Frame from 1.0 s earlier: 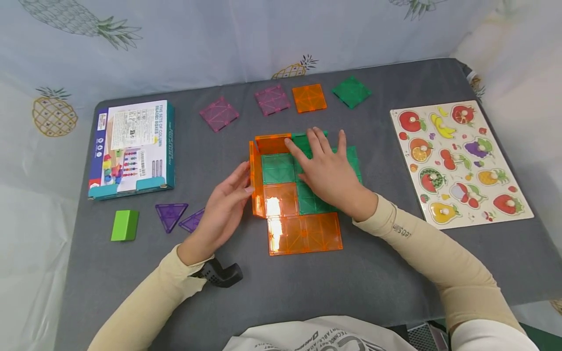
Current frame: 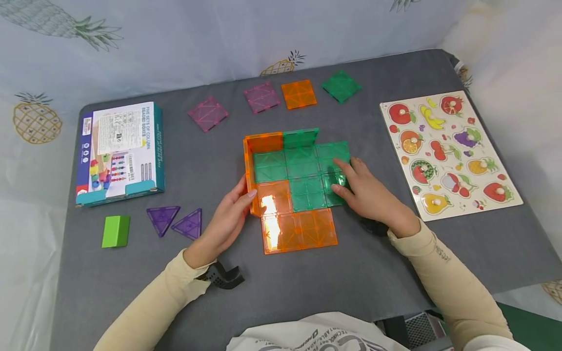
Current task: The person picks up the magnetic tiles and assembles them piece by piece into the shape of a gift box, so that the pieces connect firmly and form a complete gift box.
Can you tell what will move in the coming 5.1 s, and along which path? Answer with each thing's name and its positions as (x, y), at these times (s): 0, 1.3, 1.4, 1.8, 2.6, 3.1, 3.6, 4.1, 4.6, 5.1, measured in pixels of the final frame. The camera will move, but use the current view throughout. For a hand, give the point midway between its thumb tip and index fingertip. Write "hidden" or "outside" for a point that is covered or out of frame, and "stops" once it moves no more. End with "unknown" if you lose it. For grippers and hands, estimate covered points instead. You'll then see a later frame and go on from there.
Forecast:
pink-purple square tile: (208, 113) (208, 113) (208, 113) (208, 113) (208, 113) (208, 113) (210, 112) (211, 113) (248, 127) (267, 145)
green square tile: (342, 87) (342, 87) (342, 87) (342, 87) (342, 87) (342, 87) (342, 87) (338, 85) (339, 88) (337, 98)
left hand: (253, 179) (251, 178) (251, 178) (252, 177) (251, 178) (244, 170) (206, 120) (212, 114) (252, 130) (272, 149)
right hand: (336, 173) (299, 235) (295, 249) (289, 242) (299, 217) (302, 204) (336, 133) (334, 86) (339, 94) (338, 90)

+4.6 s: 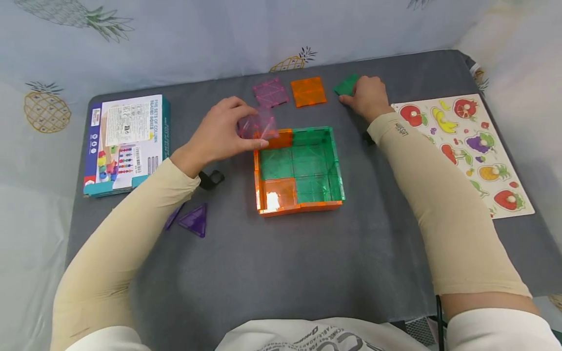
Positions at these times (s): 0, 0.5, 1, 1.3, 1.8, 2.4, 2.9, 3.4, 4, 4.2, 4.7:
pink-purple square tile: (257, 125) (276, 143) (278, 147) stops
pink-purple square tile: (270, 93) (270, 93) (270, 93) (270, 93) (270, 93) (274, 94) (270, 103) (270, 142) (287, 188) (286, 186) (282, 187)
orange square tile: (308, 92) (308, 92) (308, 92) (308, 92) (307, 92) (341, 132) (347, 135) stops
green square tile: (350, 87) (348, 97) (317, 133) (314, 144) stops
left hand: (260, 128) (280, 148) (282, 150) (282, 149) (284, 148) (268, 93) (264, 104) (261, 148) (277, 196) (277, 196) (271, 198)
right hand: (350, 93) (349, 89) (321, 131) (313, 146) (314, 93) (346, 148) (347, 151) (345, 144) (344, 145) (344, 144) (349, 138)

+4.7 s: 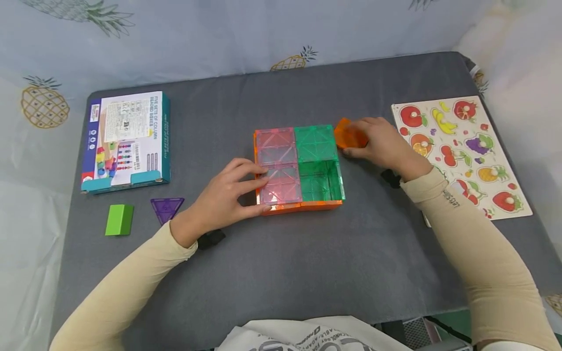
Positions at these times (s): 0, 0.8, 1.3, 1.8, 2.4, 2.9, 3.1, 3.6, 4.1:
orange and green magnetic tile box: (298, 171) (298, 171) (296, 170) (298, 156) (298, 142) stops
pink-purple square tile: (277, 146) (277, 146) (277, 146) (276, 132) (276, 115) stops
pink-purple square tile: (280, 184) (280, 184) (280, 184) (279, 169) (281, 150) stops
orange square tile: (350, 135) (323, 174) (320, 181) (320, 166) (319, 146) stops
green square tile: (316, 143) (316, 143) (316, 143) (314, 130) (313, 112) stops
left hand: (269, 195) (264, 194) (267, 191) (267, 174) (268, 158) (266, 161) (259, 162) (255, 54) (266, 19)
right hand: (349, 137) (323, 181) (327, 194) (329, 167) (328, 147) (329, 149) (333, 150) (324, 43) (301, 16)

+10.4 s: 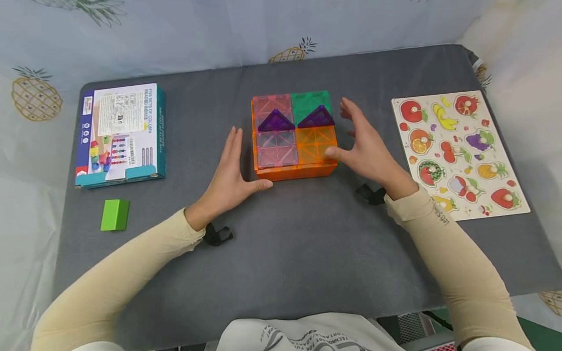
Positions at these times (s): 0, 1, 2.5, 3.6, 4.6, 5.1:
pink-purple square tile: (277, 149) (277, 149) (277, 117) (276, 114) stops
dark purple triangle tile: (276, 122) (276, 122) (280, 134) (289, 129) (282, 134) (278, 136)
left hand: (258, 150) (275, 161) (277, 136) (277, 151) (279, 150) (256, 111)
right hand: (330, 122) (316, 157) stops

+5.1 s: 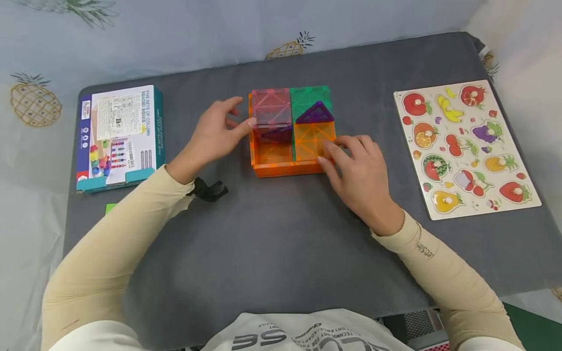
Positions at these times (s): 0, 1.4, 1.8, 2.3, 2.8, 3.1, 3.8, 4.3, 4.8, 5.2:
pink-purple square tile: (272, 109) (272, 109) (273, 110) (272, 108) (270, 108) (266, 106) (266, 102) (261, 104) (258, 107) hidden
dark purple triangle tile: (276, 135) (260, 110) (351, 167) (345, 208) stops
left hand: (253, 109) (255, 119) (278, 105) (275, 96) (272, 95) (269, 93) (262, 87) (259, 81) (251, 81) unknown
right hand: (316, 152) (273, 102) (360, 160) (337, 192) (283, 139) (272, 125) (268, 118) (255, 112) (255, 112) unknown

